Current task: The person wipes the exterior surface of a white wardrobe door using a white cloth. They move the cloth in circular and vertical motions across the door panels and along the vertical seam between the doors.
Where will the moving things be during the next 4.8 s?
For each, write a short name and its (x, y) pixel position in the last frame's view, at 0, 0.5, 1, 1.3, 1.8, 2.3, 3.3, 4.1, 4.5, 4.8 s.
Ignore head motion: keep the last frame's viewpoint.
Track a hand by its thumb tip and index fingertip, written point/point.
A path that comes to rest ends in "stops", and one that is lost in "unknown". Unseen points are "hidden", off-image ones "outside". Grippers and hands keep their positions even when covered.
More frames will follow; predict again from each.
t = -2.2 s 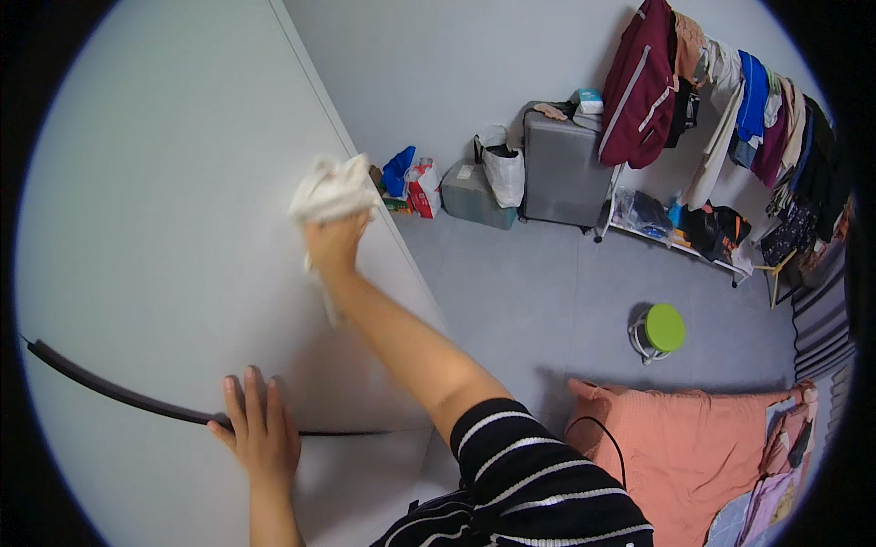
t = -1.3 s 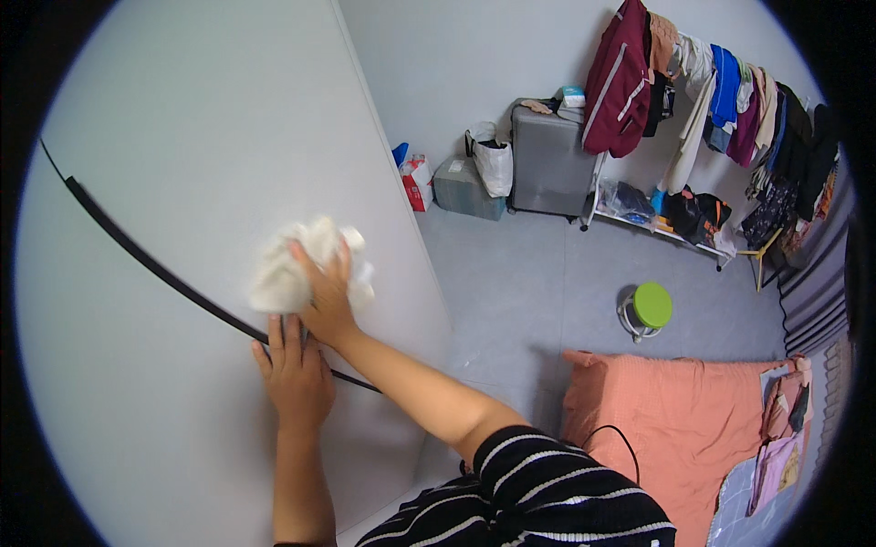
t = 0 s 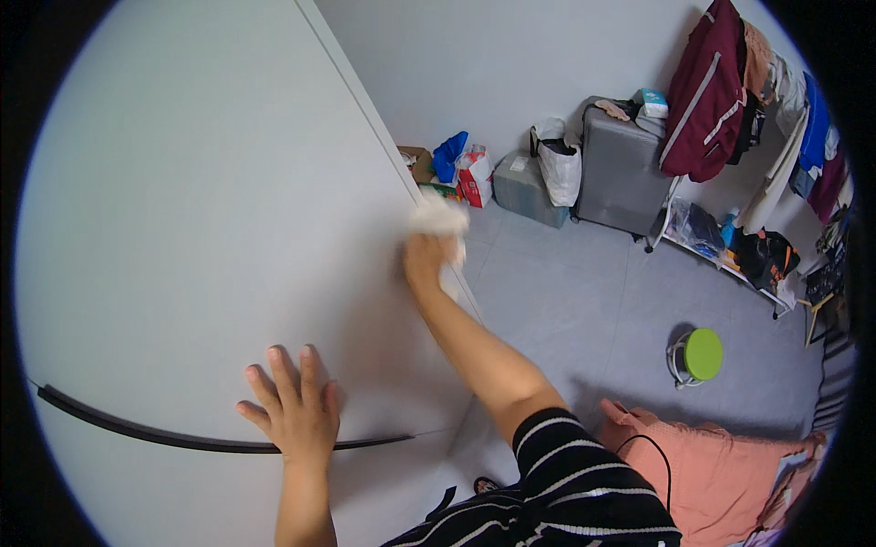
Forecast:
white cloth: (438, 220) (468, 274) (288, 347) (378, 360) (255, 334) (399, 399) (103, 355) (353, 434) (377, 437) (424, 444)
left hand: (325, 382)/(305, 349) (331, 381)/(307, 348) (319, 438)/(308, 414) (314, 463)/(306, 442) (329, 476)/(317, 455) (284, 477)/(253, 459) (260, 496)/(237, 484) (260, 498)/(233, 486) stops
right hand: (414, 230)/(418, 224) (444, 281)/(454, 281) (296, 386)/(286, 360) (361, 377)/(375, 352) (265, 378)/(249, 359) (396, 387)/(400, 377) (117, 387)/(107, 353) (335, 441)/(336, 422) (355, 447)/(358, 429) (416, 447)/(423, 433)

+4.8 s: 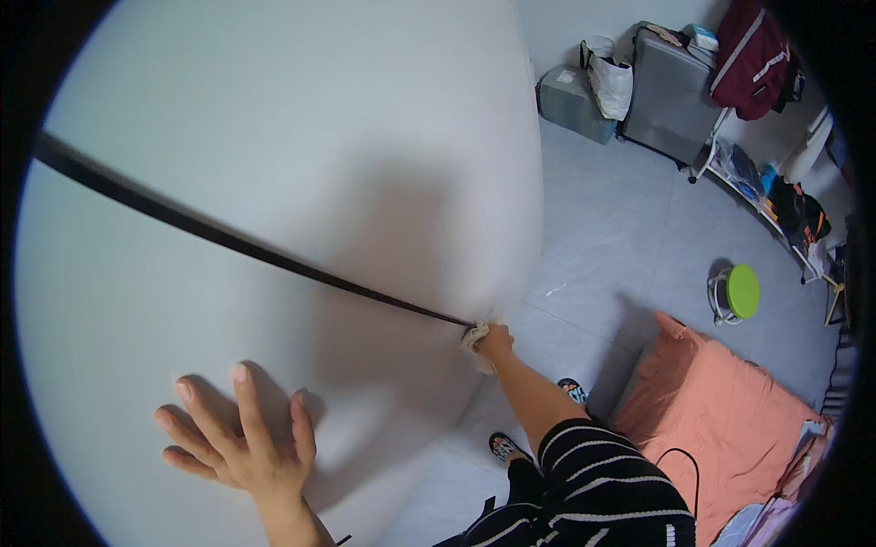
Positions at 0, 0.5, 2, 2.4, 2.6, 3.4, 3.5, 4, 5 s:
white cloth: (480, 343) (201, 372) hidden hidden hidden hidden hidden hidden hidden
left hand: (289, 398)/(237, 366) (246, 489)/(207, 484) (155, 450)/(95, 436) (148, 467)/(87, 448) (148, 472)/(86, 448) (149, 461)/(86, 439) (149, 462)/(87, 439) (166, 451)/(100, 433) unknown
right hand: (472, 347)/(479, 331) (208, 427)/(173, 404) unknown

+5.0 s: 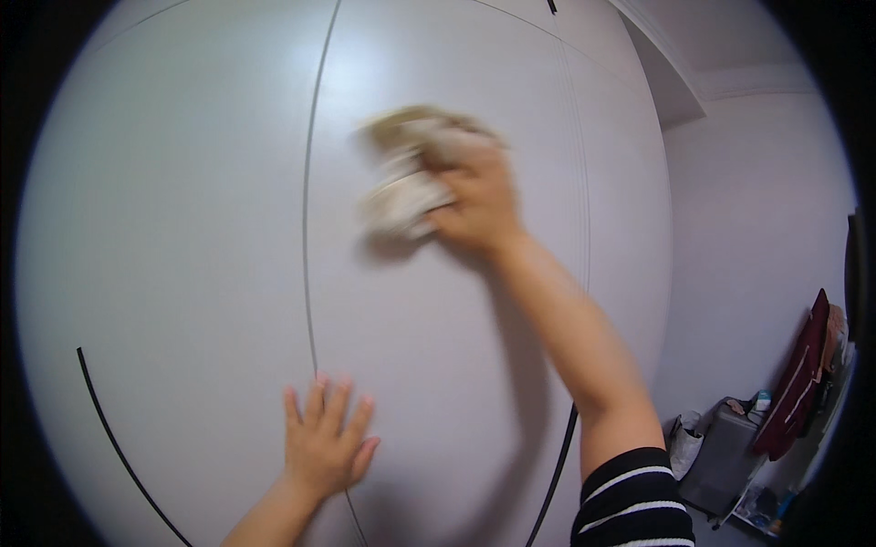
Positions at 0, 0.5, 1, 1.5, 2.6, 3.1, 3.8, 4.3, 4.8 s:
white cloth: (418, 171) (518, 101) (287, 119) (609, 207) (481, 333) (374, 168) (406, 518) (536, 196) (529, 499)
left hand: (381, 445)/(372, 405) (377, 438)/(359, 382) (374, 437)/(356, 383) (367, 435)/(349, 382) (370, 437)/(356, 384) (363, 436)/(339, 379) (349, 443)/(340, 390) (372, 451)/(341, 389) (370, 449)/(343, 388)
right hand: (430, 207)/(428, 179) (468, 93)/(488, 96) (307, 156)/(299, 119) (573, 175)/(591, 184) (444, 353)/(474, 323) (350, 197)/(355, 148) (391, 531)/(382, 513) (503, 216)/(533, 187) (513, 486)/(533, 479)

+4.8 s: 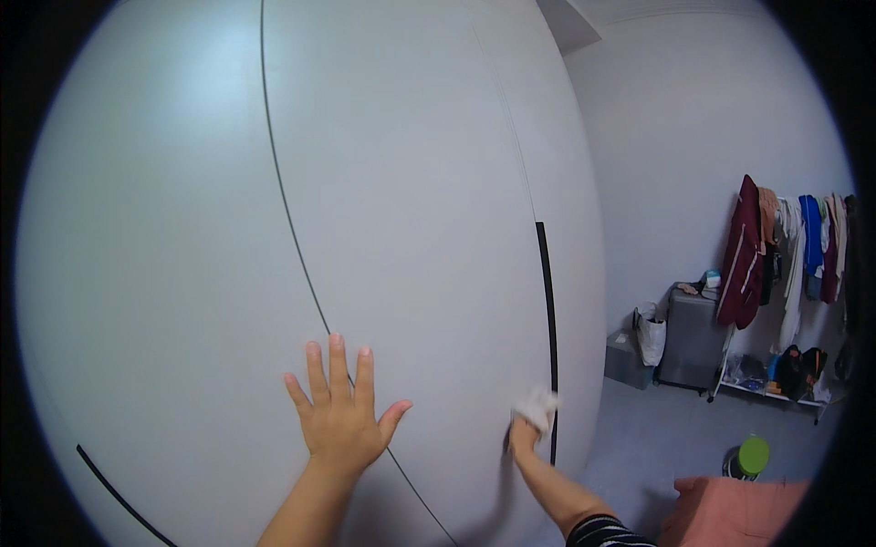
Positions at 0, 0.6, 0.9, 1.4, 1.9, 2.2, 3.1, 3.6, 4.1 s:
white cloth: (537, 410) (352, 284) (414, 506) (209, 126) (364, 531) (139, 144) (79, 273) (218, 491) (85, 353)
left hand: (405, 400)/(360, 352) (383, 445)/(338, 404) (365, 508)/(324, 469) (334, 532)/(283, 494) outside/(266, 530) outside/(249, 532) (193, 518)/(141, 488) (198, 525)/(160, 498) outside/(181, 531)
right hand: (518, 403)/(532, 391) (336, 343)/(328, 298) (412, 526)/(413, 515) (197, 202)/(188, 157) (383, 540)/(359, 534) (140, 211)/(137, 160) (96, 323)/(86, 282) (230, 524)/(200, 501) (96, 375)/(75, 337)

